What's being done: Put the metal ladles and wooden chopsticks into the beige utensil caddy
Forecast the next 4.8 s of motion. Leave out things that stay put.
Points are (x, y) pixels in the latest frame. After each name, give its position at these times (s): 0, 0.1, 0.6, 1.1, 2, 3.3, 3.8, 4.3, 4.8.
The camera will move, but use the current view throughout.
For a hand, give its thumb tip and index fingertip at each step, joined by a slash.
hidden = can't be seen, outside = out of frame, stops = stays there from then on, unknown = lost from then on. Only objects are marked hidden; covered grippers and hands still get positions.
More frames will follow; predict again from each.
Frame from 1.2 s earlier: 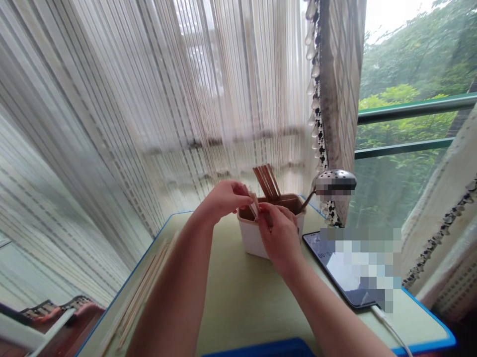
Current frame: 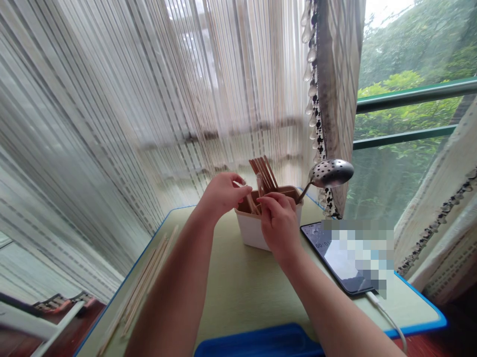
light wooden chopsticks: (261, 190) (261, 191) (253, 198) stops
light wooden chopsticks: hidden hidden hidden hidden hidden (177, 246) (204, 238) (220, 240) (224, 237)
left hand: (253, 190)/(247, 187) (251, 189)/(247, 186) (252, 189)/(248, 188) (253, 191)/(248, 192) (243, 177)/(229, 176) (174, 261)/(178, 256) (193, 255)/(197, 248) (207, 254)/(215, 248) (210, 253)/(211, 245)
right hand: (266, 207)/(257, 199) (266, 206)/(260, 192) (261, 207)/(257, 197) (259, 208)/(254, 199) (261, 208)/(256, 199) (217, 258)/(214, 249) (223, 248)/(219, 241) (225, 239)/(223, 240) (230, 234)/(226, 231)

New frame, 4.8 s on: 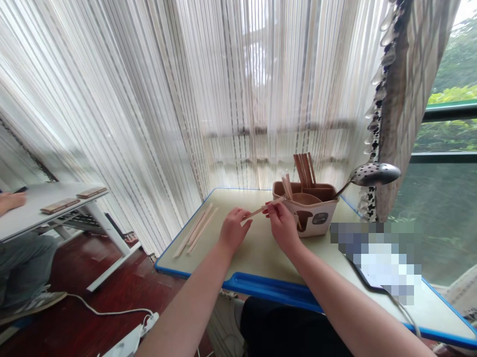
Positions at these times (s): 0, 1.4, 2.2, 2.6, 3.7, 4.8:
light wooden chopsticks: (263, 209) (327, 183) (344, 187) (338, 185) (292, 190) hidden
left hand: (250, 220)/(251, 214) (276, 190)/(272, 176) (283, 192)/(283, 182) (287, 197)/(287, 189) (291, 195)/(290, 189) (215, 213)/(217, 206)
right hand: (270, 205)/(266, 205) (349, 181)/(340, 181) (361, 185)/(354, 187) (346, 183)/(343, 185) (298, 195)/(293, 195) (251, 227)/(251, 223)

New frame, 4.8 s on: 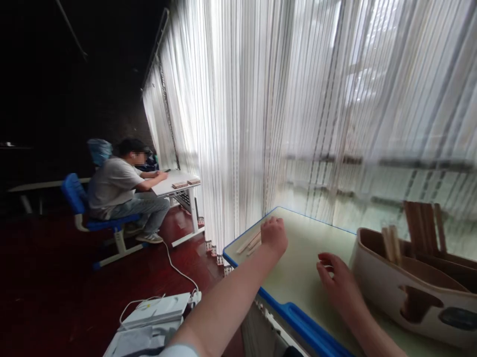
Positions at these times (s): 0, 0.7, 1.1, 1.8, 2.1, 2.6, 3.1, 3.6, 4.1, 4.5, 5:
light wooden chopsticks: (256, 246) (264, 241) (275, 240) (296, 238) (301, 234) (319, 231) (430, 251) (426, 245) (421, 252) outside (377, 217)
left hand: (279, 229)/(282, 223) (272, 236)/(275, 236) (272, 236)/(275, 239) (292, 240)/(296, 238) (296, 240)/(299, 236) (311, 252)/(318, 250) (399, 274)/(407, 271) (415, 259)/(414, 257) (406, 243)/(400, 240) (410, 244)/(401, 237) (366, 243)/(374, 239)
right hand: (318, 262)/(317, 256) (300, 242)/(301, 240) (299, 243)/(298, 241) (310, 233)/(311, 233) (312, 229)/(311, 229) (341, 220)/(334, 211) outside outside/(465, 220) (443, 239)/(426, 235) outside (387, 197)/(382, 199)

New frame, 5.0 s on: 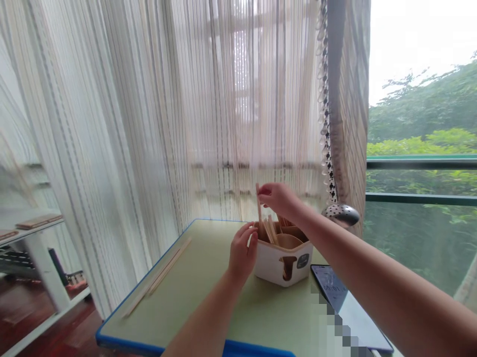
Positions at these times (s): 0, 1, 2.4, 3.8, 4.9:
light wooden chopsticks: (259, 210) (260, 233) stops
light wooden chopsticks: (170, 266) (170, 266) (170, 266) (188, 246) (211, 255)
left hand: (255, 235)/(260, 229) (258, 227)/(257, 226) (255, 228)/(254, 225) (184, 254)/(187, 247) (204, 262)/(209, 263)
right hand: (259, 195)/(257, 197) (256, 213)/(258, 215) (253, 218)/(253, 216) (209, 253)/(209, 250) (220, 237)/(220, 231)

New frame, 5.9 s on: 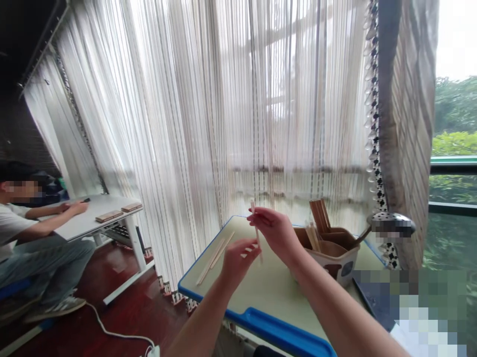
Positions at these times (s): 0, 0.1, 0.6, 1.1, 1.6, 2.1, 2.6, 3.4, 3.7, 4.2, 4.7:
light wooden chopsticks: (257, 232) (259, 221) (300, 213) (304, 214) (296, 232) (295, 233) (295, 234) (296, 231) (295, 231) (291, 229) (290, 227)
left hand: (260, 248)/(260, 242) (266, 242)/(267, 238) (293, 228)/(293, 227) (290, 223)/(282, 213) (285, 227)/(286, 226) (286, 228)/(287, 226) (286, 231)/(289, 228) (291, 226)/(292, 224) (292, 225)/(291, 223) (289, 225)/(289, 222) (248, 223)/(250, 217)
right hand: (253, 217)/(250, 213) (251, 211)/(249, 209) (296, 197)/(290, 196) (297, 194)/(296, 199) (294, 220)/(298, 221) (294, 227)/(295, 226) (296, 222)/(294, 222) (299, 221)/(292, 221) (294, 217)/(290, 219) (293, 214)/(292, 216) (289, 267)/(281, 250)

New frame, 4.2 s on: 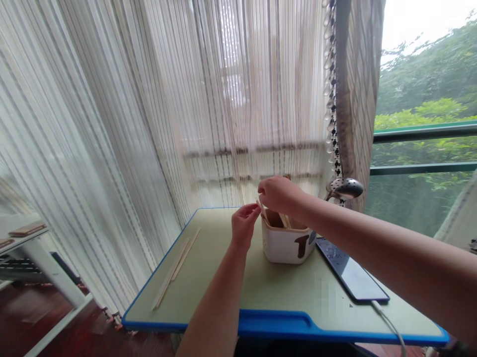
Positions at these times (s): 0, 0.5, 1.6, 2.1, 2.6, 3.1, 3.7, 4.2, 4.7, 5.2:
light wooden chopsticks: (186, 254) (186, 254) (184, 258) (188, 261) (191, 261) (211, 275) (234, 254) (266, 214) (274, 193) (267, 200)
left hand: (260, 208)/(259, 205) (214, 216)/(216, 208) (157, 276)/(161, 269) (156, 278)/(160, 271) (157, 280)/(161, 277) (161, 275)/(163, 271) (230, 279)/(224, 256) (271, 230)/(272, 227) (280, 203)/(276, 197) (267, 199)/(268, 195)
right hand: (264, 195)/(262, 197) (266, 256)/(255, 240) (171, 301)/(169, 289) (174, 298)/(171, 290) (176, 295)/(174, 289) (197, 312)/(194, 308) (227, 278)/(223, 271) (271, 218)/(268, 217) (275, 186)/(281, 193) (266, 181)/(265, 178)

